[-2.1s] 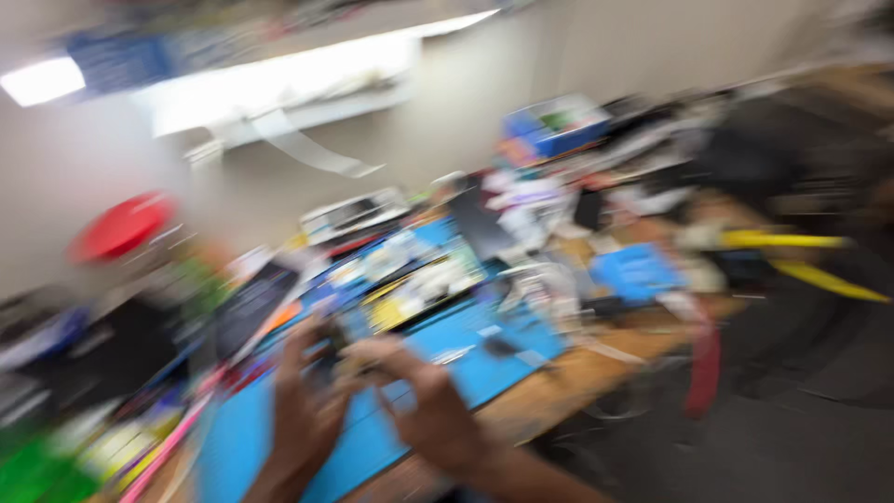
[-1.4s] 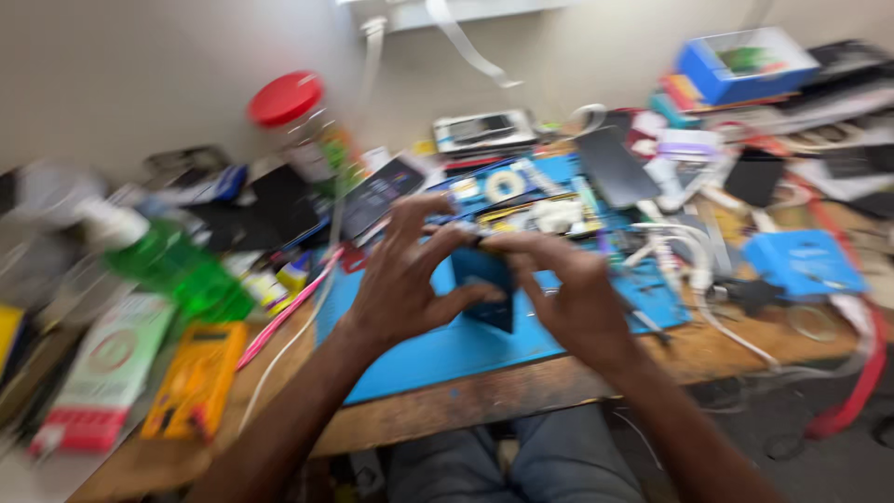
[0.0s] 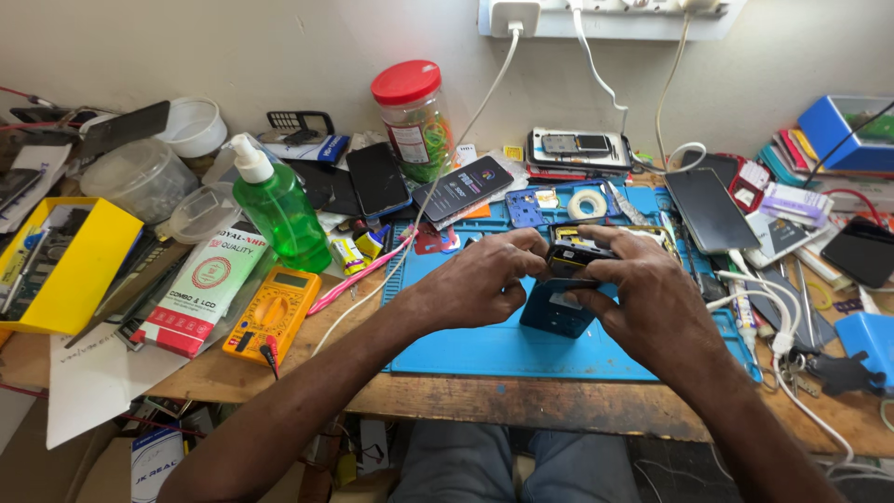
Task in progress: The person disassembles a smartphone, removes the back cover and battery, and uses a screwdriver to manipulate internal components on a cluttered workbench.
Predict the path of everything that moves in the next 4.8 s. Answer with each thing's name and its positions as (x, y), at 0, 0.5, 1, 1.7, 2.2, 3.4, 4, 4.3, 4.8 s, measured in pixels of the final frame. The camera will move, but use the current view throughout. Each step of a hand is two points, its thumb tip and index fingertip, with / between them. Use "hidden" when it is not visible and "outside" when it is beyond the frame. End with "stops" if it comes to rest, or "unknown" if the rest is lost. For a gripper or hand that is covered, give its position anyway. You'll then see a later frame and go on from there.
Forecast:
smartphone body with exposed battery: (573, 265) (568, 268) (558, 270) (559, 270) (591, 282) (527, 305) stops
phone back cover, black outside and grey inside: (560, 305) (556, 310) (548, 304) (555, 299) (585, 306) (525, 316) (526, 317) (522, 321) (526, 328)
left hand: (507, 286)/(544, 279) (497, 310)/(537, 295) (497, 316)/(523, 299) (528, 338)/(523, 321) (514, 305)/(520, 284) (491, 322)/(498, 284) (497, 338)/(500, 307) (494, 330)/(490, 311) (495, 339)/(492, 317)
right hand: (573, 298)/(573, 276) (575, 309)/(570, 287) (571, 301)/(568, 283) (559, 299)/(559, 278) (603, 312)/(609, 289) (541, 329)/(549, 320) stops

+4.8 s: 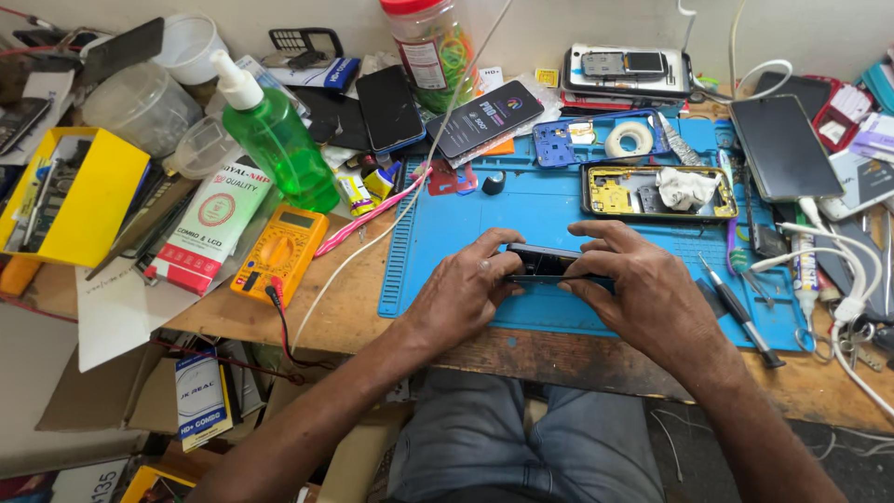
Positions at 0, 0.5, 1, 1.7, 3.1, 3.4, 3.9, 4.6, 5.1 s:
smartphone body with exposed battery: (556, 261) (590, 254) (593, 245) (591, 244) (580, 245) (580, 254) (574, 252) (564, 260) (579, 264)
phone back cover, black outside and grey inside: (553, 279) (580, 268) (575, 286) (580, 304) (576, 303) (578, 314) (577, 313) (667, 453) outside
left hand: (518, 289)/(516, 266) (503, 276)/(518, 266) (498, 245)/(520, 257) (500, 221)/(523, 249) (523, 252)/(519, 245) (523, 247)/(522, 236) (520, 244)/(523, 235) (515, 246)/(515, 216) (517, 254)/(514, 226)
right hand: (574, 287)/(575, 276) (557, 296)/(552, 267) (557, 327)/(537, 291) (561, 347)/(537, 313) (550, 351)/(543, 316) (556, 340)/(534, 294) (553, 335)/(531, 301) (621, 467)/(607, 439) outside

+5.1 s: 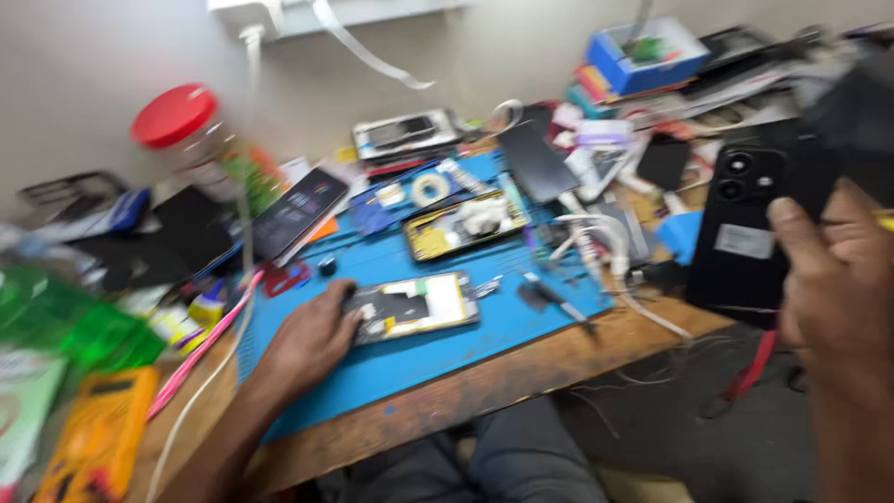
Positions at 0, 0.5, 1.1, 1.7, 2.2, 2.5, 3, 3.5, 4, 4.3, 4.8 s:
smartphone body with exposed battery: (412, 307) (396, 309) (397, 303) (393, 317) (393, 317) (390, 312) (388, 319) (391, 314) (393, 315) (388, 317) (385, 315)
phone back cover, black outside and grey inside: (757, 231) (668, 304) (586, 306) (490, 193) (457, 208) stops
left hand: (358, 318)/(348, 292) (393, 341)/(396, 330) (393, 323)/(384, 322) (319, 365)/(295, 379) (305, 341)/(327, 356) (309, 312)/(333, 334) (346, 301)/(350, 304) (379, 351)/(378, 332) (402, 350)/(412, 342) (400, 338)/(400, 333) (363, 359)/(353, 287)
right hand: (764, 222)/(765, 199) (673, 306)/(670, 307) (588, 268)/(593, 240) (471, 197)/(450, 187) (460, 316)/(456, 308) (390, 359)/(385, 338) (404, 328)/(401, 325) (514, 442)/(498, 431) (523, 426)/(505, 404) (544, 360)/(535, 334) (569, 318)/(564, 289)

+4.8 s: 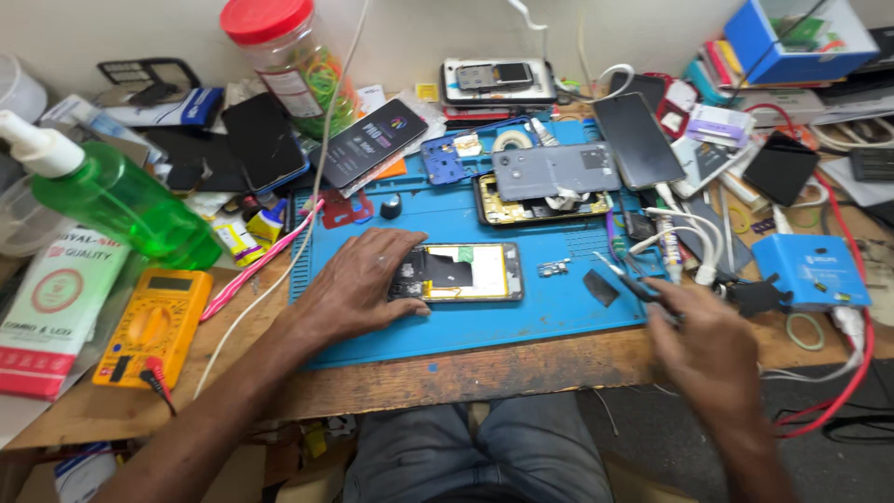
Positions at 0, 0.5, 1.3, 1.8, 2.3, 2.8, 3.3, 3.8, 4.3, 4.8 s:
black and silver precision screwdriver: (644, 291) (580, 431) (664, 315) (602, 260) (575, 262) (656, 282) (630, 280) (552, 278) (547, 274) (522, 274)
left hand: (424, 313)/(424, 236) (519, 427)/(523, 419) (412, 309)/(403, 234) (404, 317)/(392, 240) (496, 318)/(500, 290) (441, 200)/(432, 197) (468, 156)/(477, 156) (467, 318)/(480, 240) (461, 311)/(474, 244) (460, 309)/(474, 245)
right hand: (652, 312)/(653, 280) (618, 436)/(604, 403) (691, 312)/(692, 292) (590, 262)/(653, 224) (571, 269)/(630, 221) (644, 278)/(719, 253) (614, 277)/(680, 238) (534, 287)/(576, 246) (531, 290)/(568, 249) (511, 291)/(533, 247)

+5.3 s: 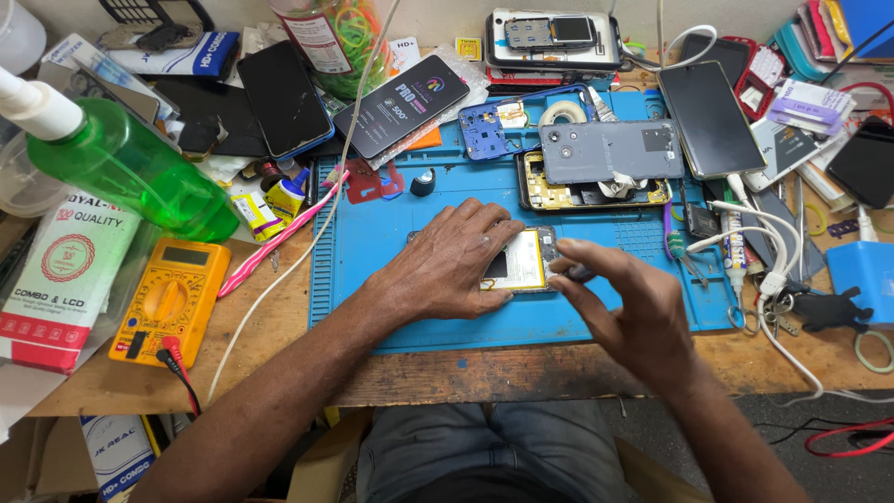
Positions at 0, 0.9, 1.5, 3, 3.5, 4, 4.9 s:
black and silver precision screwdriver: (573, 270) (582, 253) (585, 260) (683, 276) (673, 291) (679, 286) (617, 267)
left hand: (499, 296)/(519, 226) (568, 286)/(595, 206) (574, 289)/(596, 217) (550, 288)/(547, 277) (547, 279)/(546, 272) (476, 197)/(487, 189) (525, 309)/(521, 230)
right hand: (553, 289)/(568, 235) (575, 270)/(583, 216) (579, 273)/(590, 222) (639, 285)/(745, 236) (648, 299)/(745, 255) (651, 300)/(749, 252) (597, 278)/(656, 234)

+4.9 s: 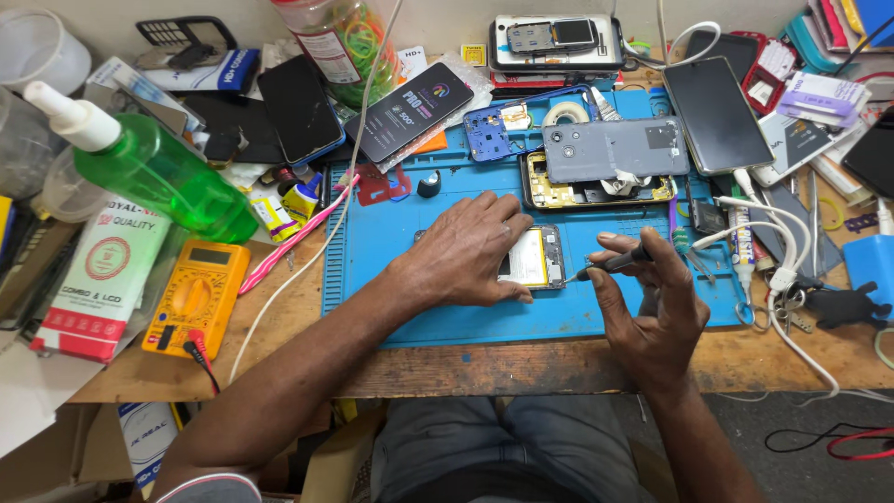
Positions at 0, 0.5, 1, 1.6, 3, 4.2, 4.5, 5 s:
black and silver precision screwdriver: (612, 263) (596, 265) (589, 257) (599, 255) (591, 264) (609, 262) stops
left hand: (526, 307)/(522, 230) (522, 300)/(522, 236) (566, 284)/(593, 222) (584, 280)/(610, 201) (552, 296)/(582, 255) (530, 296)/(549, 223) (529, 296)/(548, 226) (540, 293)/(558, 256)
right hand: (595, 274)/(646, 228) (576, 279)/(613, 237) (583, 277)/(597, 221) (589, 271)/(600, 219) (578, 283)/(609, 230) (595, 275)/(636, 226) (592, 276)/(631, 228) (598, 275)/(641, 228)

